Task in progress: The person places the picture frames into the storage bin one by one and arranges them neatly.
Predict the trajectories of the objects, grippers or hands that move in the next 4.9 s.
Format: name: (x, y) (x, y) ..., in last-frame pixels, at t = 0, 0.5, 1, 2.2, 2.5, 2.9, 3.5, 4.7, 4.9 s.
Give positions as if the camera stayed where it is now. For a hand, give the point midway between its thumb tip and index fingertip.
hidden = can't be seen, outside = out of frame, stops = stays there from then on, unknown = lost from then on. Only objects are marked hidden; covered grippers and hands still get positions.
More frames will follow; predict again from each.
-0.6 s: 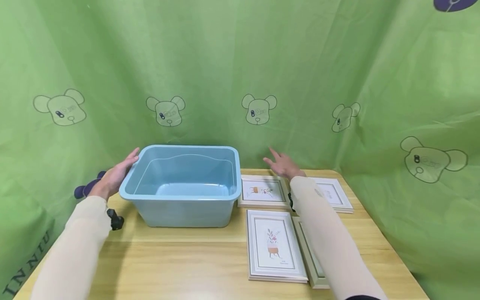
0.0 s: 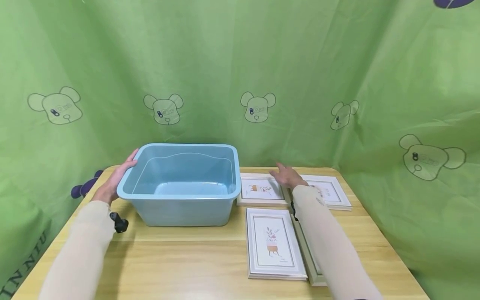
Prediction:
cream picture frame with potted plant print: (262, 189) (262, 189) (262, 189) (264, 182) (264, 180) (264, 177) (260, 174) (262, 157) (265, 151)
right hand: (284, 165) (290, 178) (293, 185) (292, 168) (291, 163) (289, 159) (282, 153) (287, 134) (291, 130)

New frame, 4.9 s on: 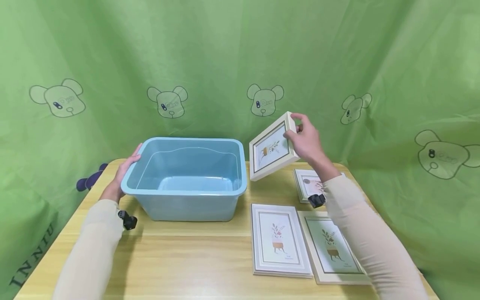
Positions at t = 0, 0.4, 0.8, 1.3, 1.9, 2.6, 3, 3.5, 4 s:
cream picture frame with potted plant print: (272, 148) (275, 139) (276, 132) (269, 129) (260, 136) (251, 143) (246, 147) (243, 152) (241, 154)
right hand: (300, 125) (307, 115) (312, 108) (306, 105) (292, 110) (278, 115) (270, 120) (265, 125) (261, 129)

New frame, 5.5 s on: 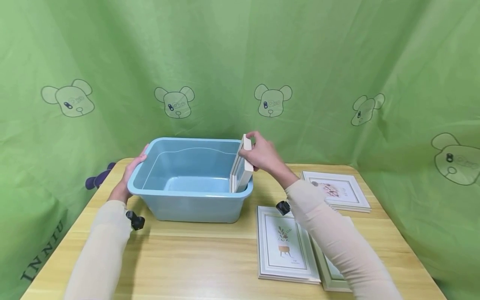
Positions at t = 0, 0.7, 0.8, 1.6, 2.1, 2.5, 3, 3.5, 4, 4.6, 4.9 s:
right hand: (255, 144) (252, 149) (252, 149) (252, 151) (251, 151) (251, 150) (256, 143) (268, 138) (276, 142) (293, 151) (302, 154)

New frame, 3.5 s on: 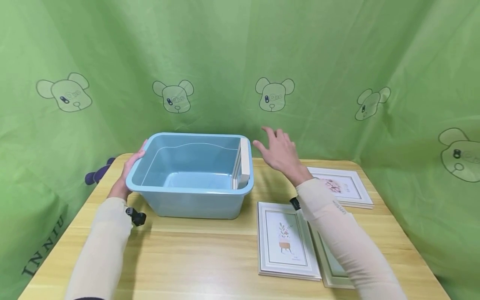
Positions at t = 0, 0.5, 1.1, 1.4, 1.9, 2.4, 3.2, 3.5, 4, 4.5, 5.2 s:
right hand: (269, 134) (277, 137) (295, 147) (304, 150) (319, 155) (329, 158) (344, 165) (345, 166) (348, 170) (351, 172) (361, 178)

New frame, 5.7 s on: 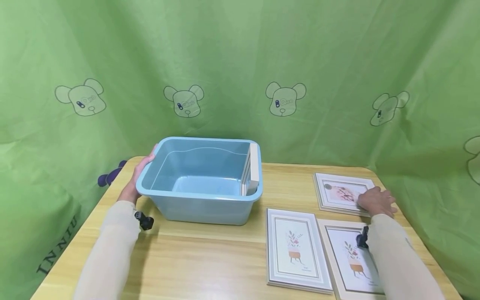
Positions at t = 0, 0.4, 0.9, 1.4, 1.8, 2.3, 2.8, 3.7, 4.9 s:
white picture frame with pink bouquet print: (349, 195) (349, 195) (348, 195) (346, 192) (346, 190) (346, 187) (345, 186) (333, 179) (321, 176)
right hand: (383, 194) (385, 197) (385, 198) (387, 191) (385, 189) (387, 177) (384, 179) (361, 157) (338, 151)

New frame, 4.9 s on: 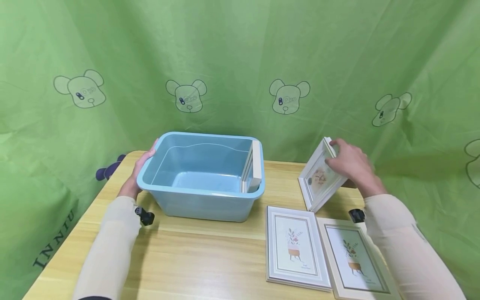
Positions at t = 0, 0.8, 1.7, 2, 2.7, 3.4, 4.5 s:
white picture frame with pink bouquet print: (323, 175) (322, 172) (317, 154) (316, 148) (312, 127) (291, 121) (270, 128)
right hand: (340, 151) (335, 144) (339, 123) (341, 115) (346, 95) (327, 89) (300, 97)

